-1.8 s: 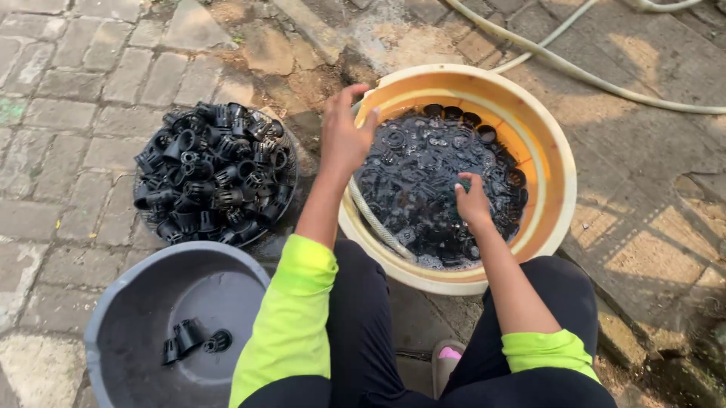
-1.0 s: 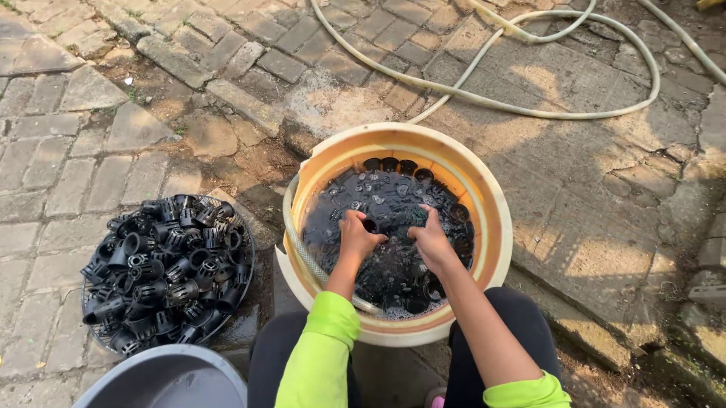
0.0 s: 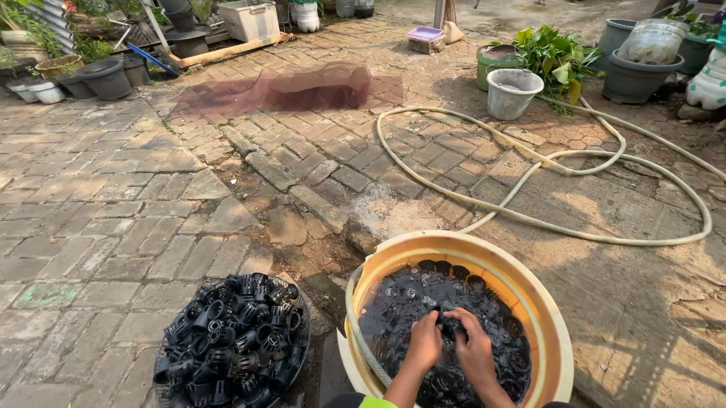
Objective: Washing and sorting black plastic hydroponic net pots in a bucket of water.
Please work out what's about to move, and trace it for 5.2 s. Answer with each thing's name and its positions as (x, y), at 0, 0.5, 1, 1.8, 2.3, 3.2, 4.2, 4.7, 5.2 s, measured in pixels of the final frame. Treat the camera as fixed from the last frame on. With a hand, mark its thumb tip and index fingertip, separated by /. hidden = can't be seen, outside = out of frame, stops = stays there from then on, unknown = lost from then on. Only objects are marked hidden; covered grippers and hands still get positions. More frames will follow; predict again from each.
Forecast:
dark green scouring pad: (453, 325) (456, 324) (450, 331) (480, 316) (465, 314) (457, 315) (452, 320) (458, 324) (446, 321)
black plastic net pot: (439, 318) (442, 326) (435, 323) (429, 311) (427, 310) (436, 323) (431, 320) (432, 315) (420, 313)
left hand: (439, 326)/(438, 313) (443, 329)/(442, 318) (432, 312)/(432, 307) (422, 310)/(427, 308) (416, 307)/(420, 301) (450, 338)/(439, 307) (433, 305)/(423, 314) (447, 313)/(427, 308) (419, 296)/(413, 294)
right hand: (459, 329)/(452, 313) (460, 327)/(451, 313) (443, 333)/(449, 321) (469, 317)/(470, 307) (465, 317)/(472, 305) (458, 318)/(459, 307) (447, 330)/(449, 309) (453, 330)/(449, 321) (436, 331)/(442, 328)

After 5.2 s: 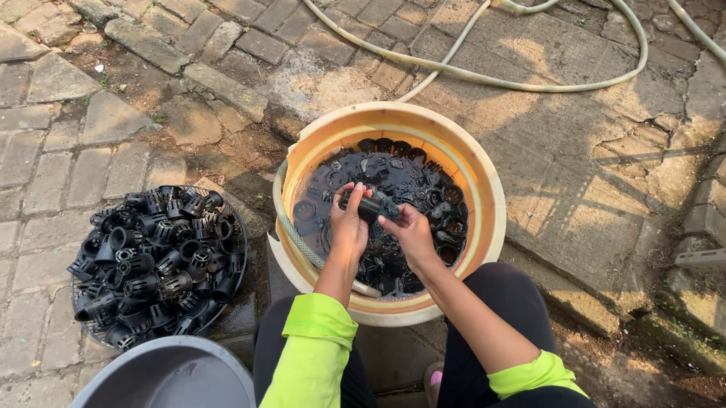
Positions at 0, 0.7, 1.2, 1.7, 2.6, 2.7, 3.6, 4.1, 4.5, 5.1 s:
dark green scouring pad: (388, 209) (392, 222) (400, 218) (402, 209) (397, 212) (398, 216) (411, 207) (418, 202) (411, 209) (393, 227)
black plastic net pot: (361, 205) (375, 209) (381, 204) (381, 204) (380, 201) (383, 204) (371, 198) (364, 196) (261, 226) (197, 375)
left hand: (357, 188)/(351, 185) (366, 188)/(360, 187) (376, 190)/(373, 187) (371, 182)/(376, 187) (368, 179)/(373, 183) (371, 178)/(378, 186) (352, 241)/(342, 235) (377, 210)/(367, 186) (275, 236)/(248, 220) (176, 368)/(135, 368)
right hand: (379, 221)/(385, 216) (389, 224)/(396, 214) (397, 217)/(404, 216) (400, 217)/(404, 212) (395, 214)/(403, 213) (396, 215)/(404, 213) (407, 250)/(404, 233) (410, 205)/(423, 187) (414, 204)/(412, 195) (368, 252)/(369, 233)

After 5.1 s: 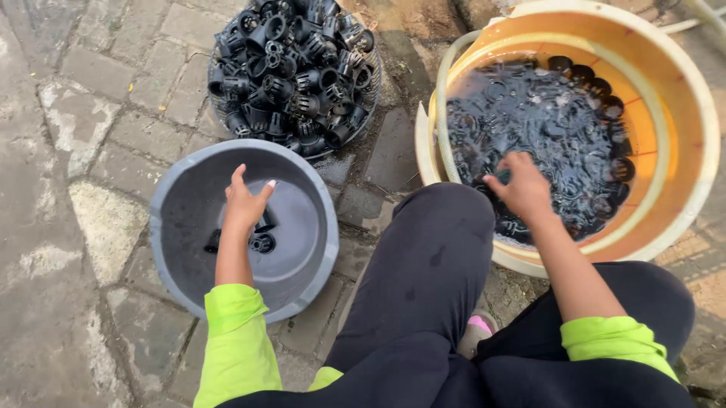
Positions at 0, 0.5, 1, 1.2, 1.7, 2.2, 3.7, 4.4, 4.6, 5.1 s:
dark green scouring pad: (524, 171) (496, 177) (533, 164) (519, 163) (586, 125) (570, 138) (549, 134) (537, 142) (550, 142) (543, 140)
black plastic net pot: hidden hidden (499, 118) (497, 114) (497, 141) (535, 122) (524, 114) (525, 118) (542, 114) (533, 114)
left hand: (275, 185)/(241, 165) (545, 98)/(535, 62) (520, 108)/(502, 108) (517, 107)/(497, 100) (491, 122)/(494, 128) (536, 106)/(532, 107) (547, 106)/(531, 118) (549, 109)/(540, 111) (561, 110)/(556, 101) (555, 106)/(552, 102)
right hand: (490, 181)/(502, 164) (505, 180)/(508, 173) (518, 168)/(544, 157) (502, 172)/(519, 166) (610, 119)/(612, 111) (562, 132)/(568, 123) (539, 146)/(550, 132) (529, 151)/(541, 142) (543, 147)/(547, 140) (536, 150)/(550, 140)

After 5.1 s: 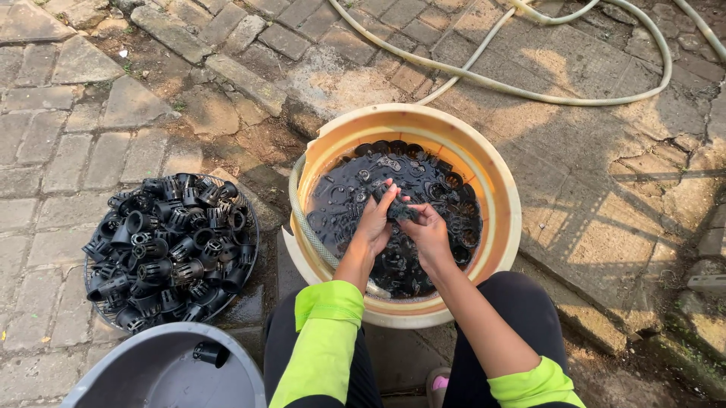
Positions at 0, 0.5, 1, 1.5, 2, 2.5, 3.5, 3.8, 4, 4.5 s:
dark green scouring pad: (402, 211) (398, 211) (400, 212) (400, 215) (411, 207) (411, 207) (424, 198) (407, 198) (418, 203) (424, 204)
black plastic net pot: (383, 196) (376, 198) (385, 203) (387, 205) (393, 198) (402, 208) (381, 202) (398, 210) (412, 213) (416, 213)
left hand: (393, 186)/(393, 181) (387, 183)/(384, 184) (394, 189)/(395, 194) (395, 191)/(395, 190) (407, 199)/(399, 184) (397, 189)/(402, 188) (375, 216)/(368, 191) (387, 214)/(390, 199) (397, 219)/(400, 209) (400, 221)/(403, 210)
right hand: (401, 221)/(407, 209) (399, 221)/(398, 210) (408, 221)/(406, 210) (410, 222)/(410, 211) (411, 218)/(412, 215) (409, 216)/(410, 212) (419, 204)/(427, 186) (419, 217)/(411, 201) (428, 210)/(416, 197) (424, 215)/(417, 195)

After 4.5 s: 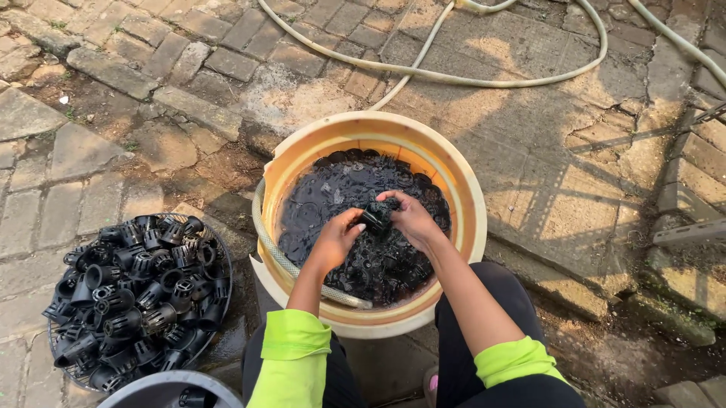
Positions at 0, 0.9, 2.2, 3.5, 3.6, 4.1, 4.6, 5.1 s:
dark green scouring pad: (388, 206) (377, 218) hidden (397, 222) (399, 222) (380, 235) (379, 227) (384, 205)
black plastic net pot: (373, 218) (353, 205) hidden hidden outside outside hidden hidden
black plastic net pot: hidden hidden hidden hidden hidden hidden (327, 211) (355, 206)
left hand: (365, 227)/(367, 216) (353, 209)/(357, 213) (344, 249)/(342, 243) (182, 396)/outside (177, 358)/(123, 365) (310, 233)/(307, 227) (335, 212)/(328, 206) (353, 200)/(345, 192)
right hand: (390, 217)/(379, 199) (375, 220)/(376, 204) (385, 250)/(381, 231) (393, 230)/(395, 209) (396, 228)/(400, 212) (389, 245)/(380, 228) (373, 235)/(378, 222) (376, 210)/(382, 195)

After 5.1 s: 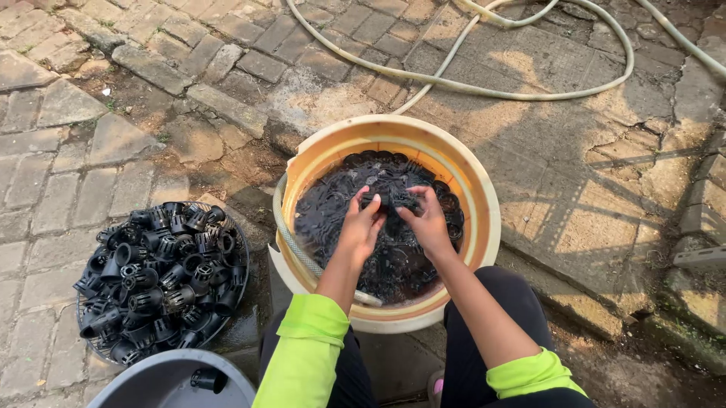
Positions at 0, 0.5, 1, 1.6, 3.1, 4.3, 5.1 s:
dark green scouring pad: (406, 203) (400, 207) (397, 204) (391, 211) (380, 215) (386, 217) (402, 210)
left hand: (374, 196)/(366, 187) (383, 200)/(375, 185) (385, 201)/(376, 191) (373, 189)/(367, 206) (365, 192)/(371, 196) (370, 188)/(379, 193) (378, 192)/(380, 191)
right hand: (397, 208)/(405, 192) (398, 210)/(406, 204) (395, 211)/(399, 203) (389, 219)/(386, 202) (383, 224)/(379, 217) (388, 224)/(387, 215) (394, 211)/(396, 206)

